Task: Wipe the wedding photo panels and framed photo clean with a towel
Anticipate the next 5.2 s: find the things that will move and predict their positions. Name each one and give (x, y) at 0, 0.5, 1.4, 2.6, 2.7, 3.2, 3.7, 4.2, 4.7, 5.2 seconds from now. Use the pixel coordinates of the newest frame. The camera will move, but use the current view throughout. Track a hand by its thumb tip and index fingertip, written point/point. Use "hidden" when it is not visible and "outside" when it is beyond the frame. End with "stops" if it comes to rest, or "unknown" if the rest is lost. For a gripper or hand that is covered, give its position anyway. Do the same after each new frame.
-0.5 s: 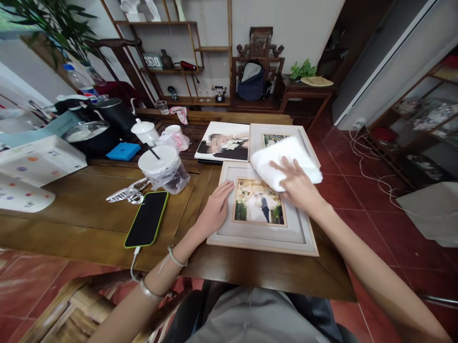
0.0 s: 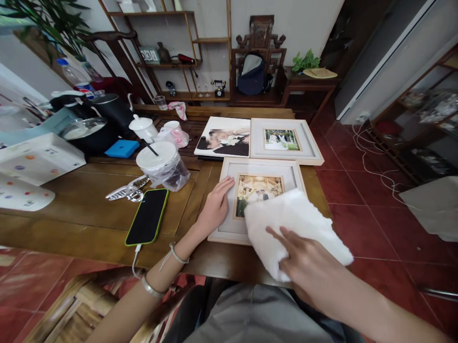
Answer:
white towel: (295, 229) (293, 155) (292, 188) (321, 202) (324, 203) (265, 213) (306, 212) (286, 214) (294, 211) (283, 213)
right hand: (294, 265)/(284, 269) (296, 180)/(289, 187) (301, 194)/(294, 199) unknown

